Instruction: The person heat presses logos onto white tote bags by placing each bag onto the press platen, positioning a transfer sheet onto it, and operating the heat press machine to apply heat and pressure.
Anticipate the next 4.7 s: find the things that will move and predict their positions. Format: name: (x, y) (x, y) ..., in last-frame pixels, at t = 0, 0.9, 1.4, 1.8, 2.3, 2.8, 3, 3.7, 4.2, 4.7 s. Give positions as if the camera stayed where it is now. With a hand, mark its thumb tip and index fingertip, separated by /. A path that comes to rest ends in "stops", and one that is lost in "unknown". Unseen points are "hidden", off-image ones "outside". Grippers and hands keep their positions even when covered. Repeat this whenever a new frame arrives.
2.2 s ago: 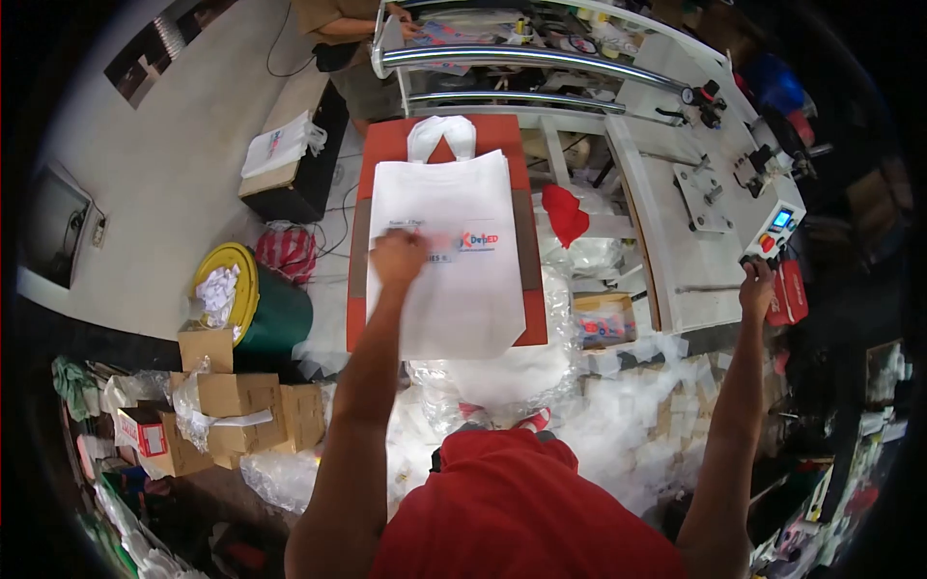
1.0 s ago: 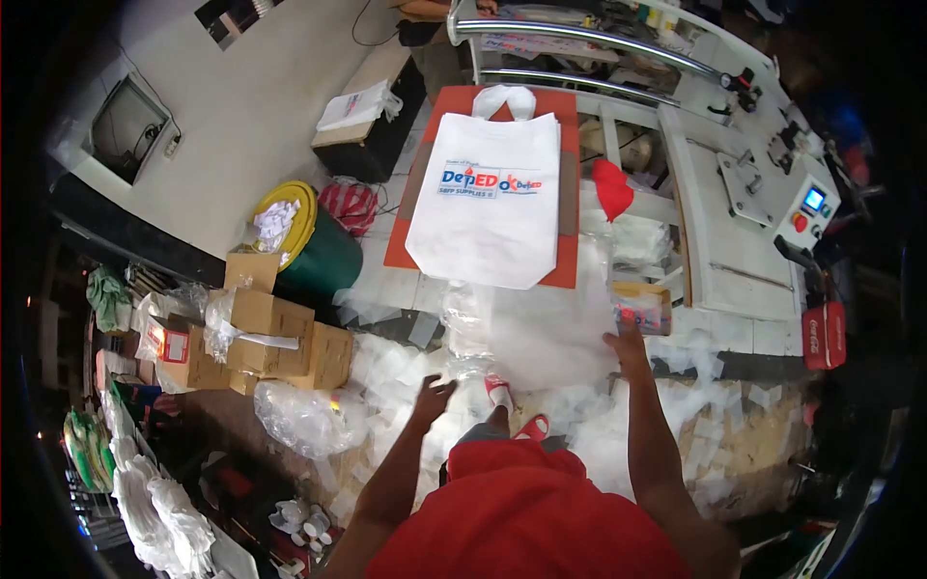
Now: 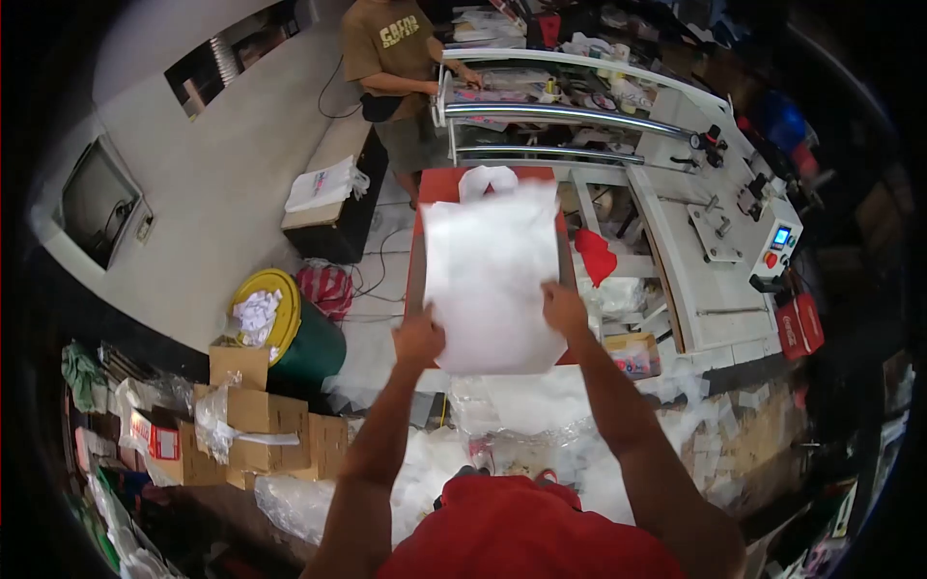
clear logo transfer sheet: (629, 356) (629, 356) (629, 356) (635, 344) (566, 323) (487, 272) stops
left hand: (433, 324)/(430, 298) (388, 386)/(382, 373) (479, 492)/(473, 487) (548, 444)/(544, 436) (523, 312)/(520, 299) (445, 271)/(434, 257) (449, 300)/(443, 279) (449, 305)/(446, 286) (448, 305)/(446, 286) (408, 332)/(401, 320)
right hand: (545, 287)/(544, 285) (627, 356)/(626, 352) (621, 367)/(620, 341) (645, 356)/(642, 352) (612, 299)/(610, 279) (524, 298)/(531, 278) (523, 298)/(531, 278) (526, 300)/(534, 279) (525, 299)/(534, 278) (716, 280)/(724, 278)

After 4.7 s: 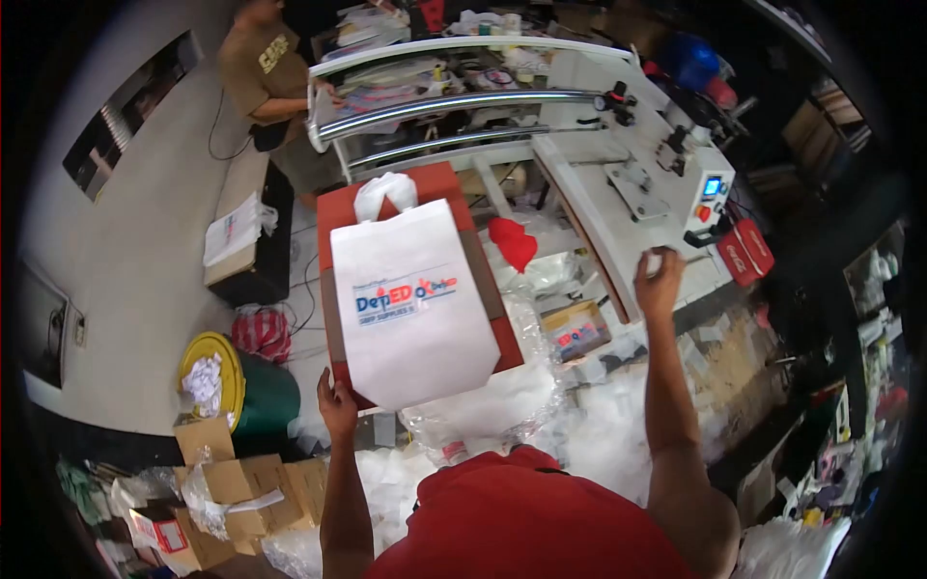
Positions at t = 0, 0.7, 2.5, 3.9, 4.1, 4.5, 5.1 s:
white sliding heat press head: (649, 195) (649, 188) (415, 260) (404, 258) stops
clear logo transfer sheet: hidden hidden (684, 247) (686, 363) (654, 403) hidden hidden
left hand: (338, 379)/(329, 367) (341, 382)/(331, 369) (454, 513)/(452, 511) (511, 399)/(497, 402) (453, 306)/(432, 311) (494, 347)/(483, 355) (459, 306)/(433, 322)
right hand: (646, 252)/(655, 249) (691, 234)/(693, 236) (464, 346)/(451, 318) (704, 314)/(698, 309) (689, 299)/(687, 297) (577, 358)/(579, 350) (543, 361)/(546, 348)

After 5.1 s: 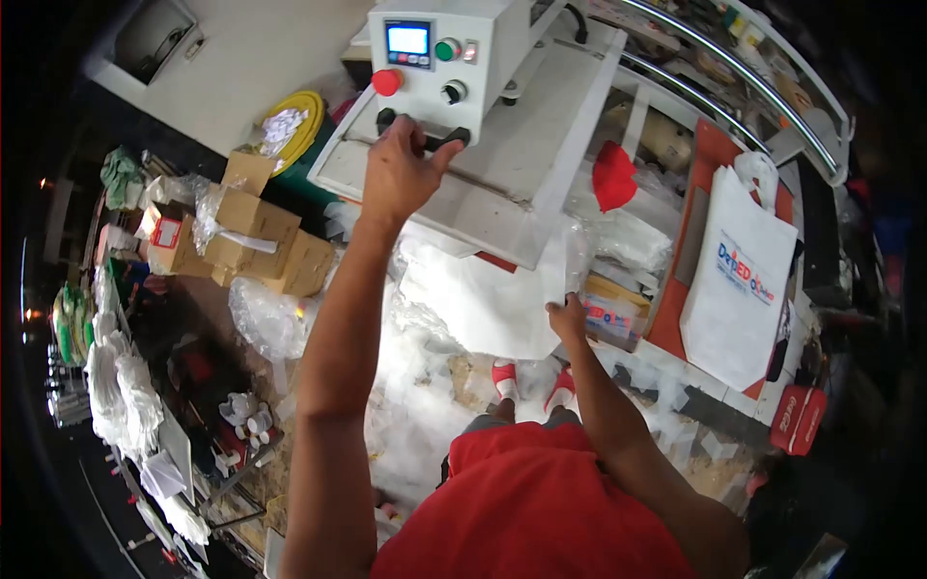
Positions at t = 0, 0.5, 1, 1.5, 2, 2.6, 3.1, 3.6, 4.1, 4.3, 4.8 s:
white tote bag: (492, 301) (585, 344) (897, 275) (736, 286) stops
clear logo transfer sheet: (608, 316) (608, 316) (608, 316) (608, 316) (608, 316) (608, 316) (600, 309) (604, 306) (604, 357) (634, 418) (760, 281)
left hand: (459, 143)/(420, 137) (470, 240)/(446, 241) unknown
right hand: (548, 301)/(563, 295) (653, 323)/(657, 295) unknown

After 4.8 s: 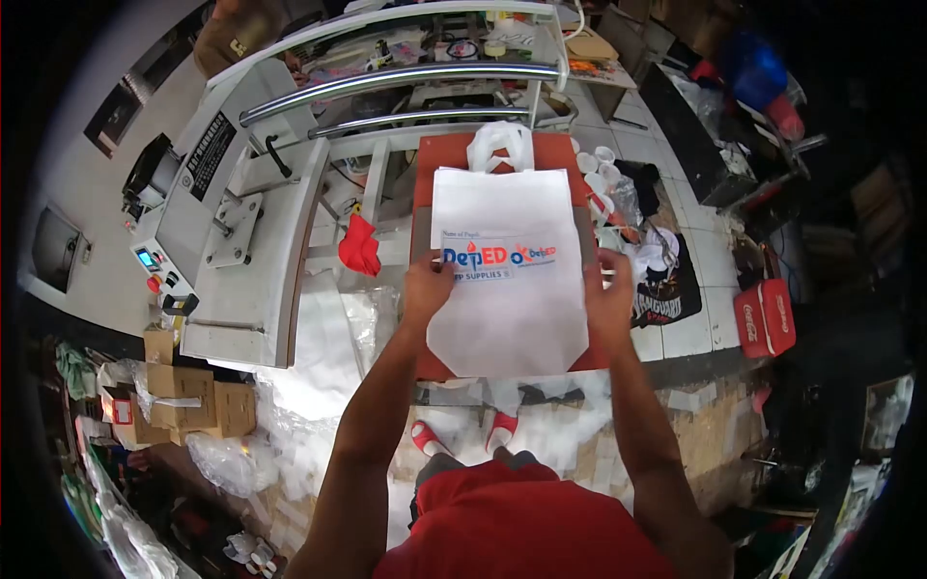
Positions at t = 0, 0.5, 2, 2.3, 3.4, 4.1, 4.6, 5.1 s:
white sliding heat press head: (232, 239) (232, 239) (232, 239) (232, 239) (222, 244) (216, 251) (225, 254) (313, 236)
left hand: (451, 258)/(444, 251) (464, 292)/(457, 265) (398, 357)/(382, 331) (379, 499)/(374, 494) (314, 490)/(318, 490) (321, 491)/(321, 486) (333, 515)/(335, 512) (327, 476)/(327, 470)
right hand: (588, 265)/(601, 249) (546, 297)/(554, 271) (560, 273)/(568, 260) (403, 302)/(393, 292) (181, 319)/(166, 306) (180, 319)/(168, 305) (191, 322)/(181, 309) (275, 323)/(281, 314)

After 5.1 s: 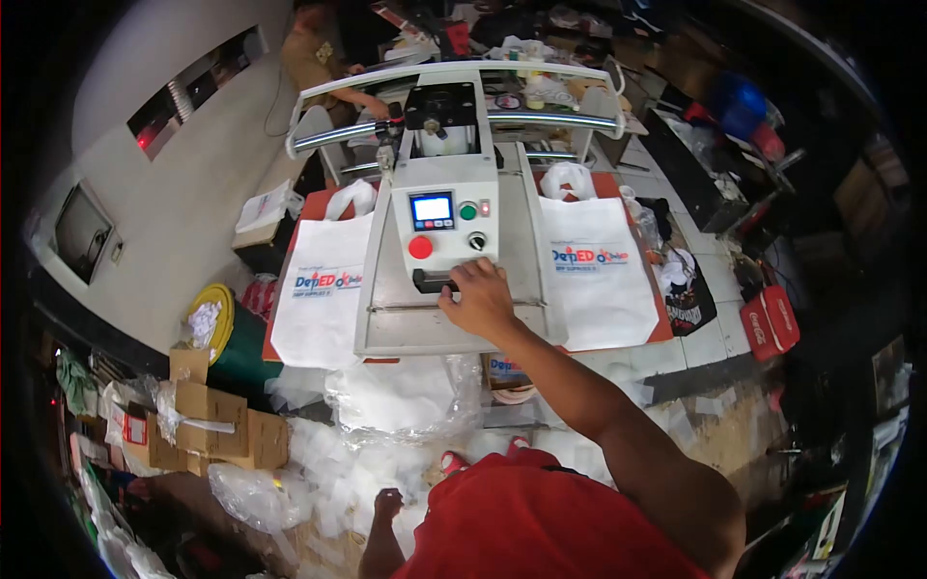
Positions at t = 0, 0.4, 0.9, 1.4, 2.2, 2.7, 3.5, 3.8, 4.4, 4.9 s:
white sliding heat press head: (452, 232) (550, 228) (564, 222) (577, 218) (551, 221) stops
white tote bag: (403, 397) (403, 397) (403, 397) (403, 397) (403, 397) (410, 395) (402, 332) (179, 240) (335, 292) (339, 294)
left hand: (402, 491)/(400, 486) (411, 451)/(411, 451) (350, 305)/(352, 303) (361, 259)/(366, 250) (323, 487)/(320, 485) (339, 514)/(335, 511) (331, 341)/(357, 343) (133, 224)/(113, 203) (278, 318)/(276, 296) (249, 335)/(245, 324)
right hand: (448, 288)/(455, 280) (526, 284)/(555, 278) (582, 268)/(591, 264) (608, 268)/(617, 262) (519, 313)/(524, 299) (449, 378)/(458, 374) (438, 282)/(438, 275) (174, 191)/(151, 156) (355, 314)/(358, 297) (425, 323)/(428, 315)

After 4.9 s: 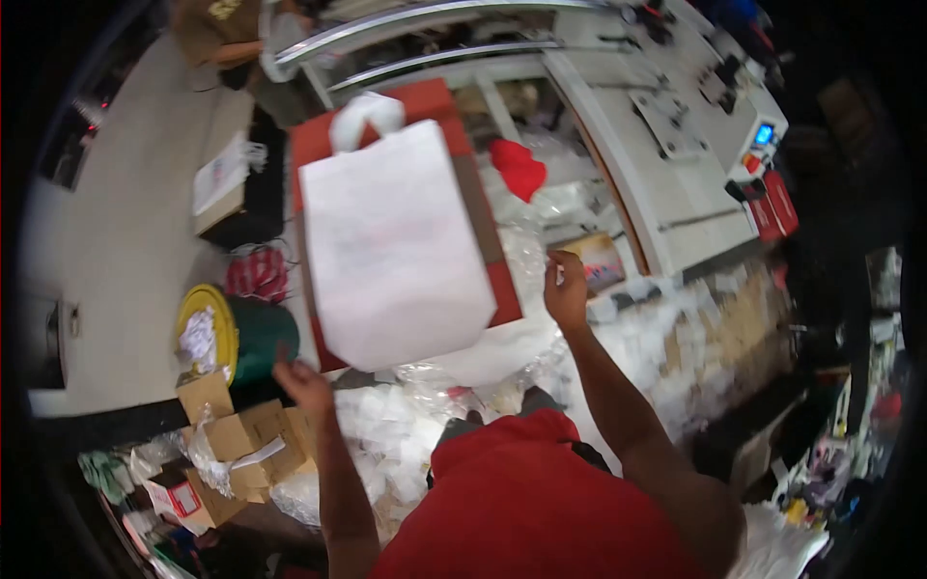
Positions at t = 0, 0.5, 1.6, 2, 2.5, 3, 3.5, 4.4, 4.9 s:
clear logo transfer sheet: (597, 268) (586, 271) (607, 357) (412, 252) (377, 240) (386, 236) stops
left hand: (298, 356)/(283, 343) (463, 474)/(456, 470) (468, 402)/(470, 398) (310, 326)/(307, 315) (330, 298)/(314, 273) (350, 300)/(335, 270) (350, 299)/(333, 269) (290, 340)/(265, 322) (397, 469)/(394, 465)
right hand: (550, 261)/(552, 250) (610, 247)/(615, 240) (667, 356)/(667, 351) (474, 231)/(476, 223) (433, 223)/(448, 193) (427, 267)/(434, 231) (428, 267)/(431, 231) (526, 235)/(542, 210) (750, 196)/(766, 194)

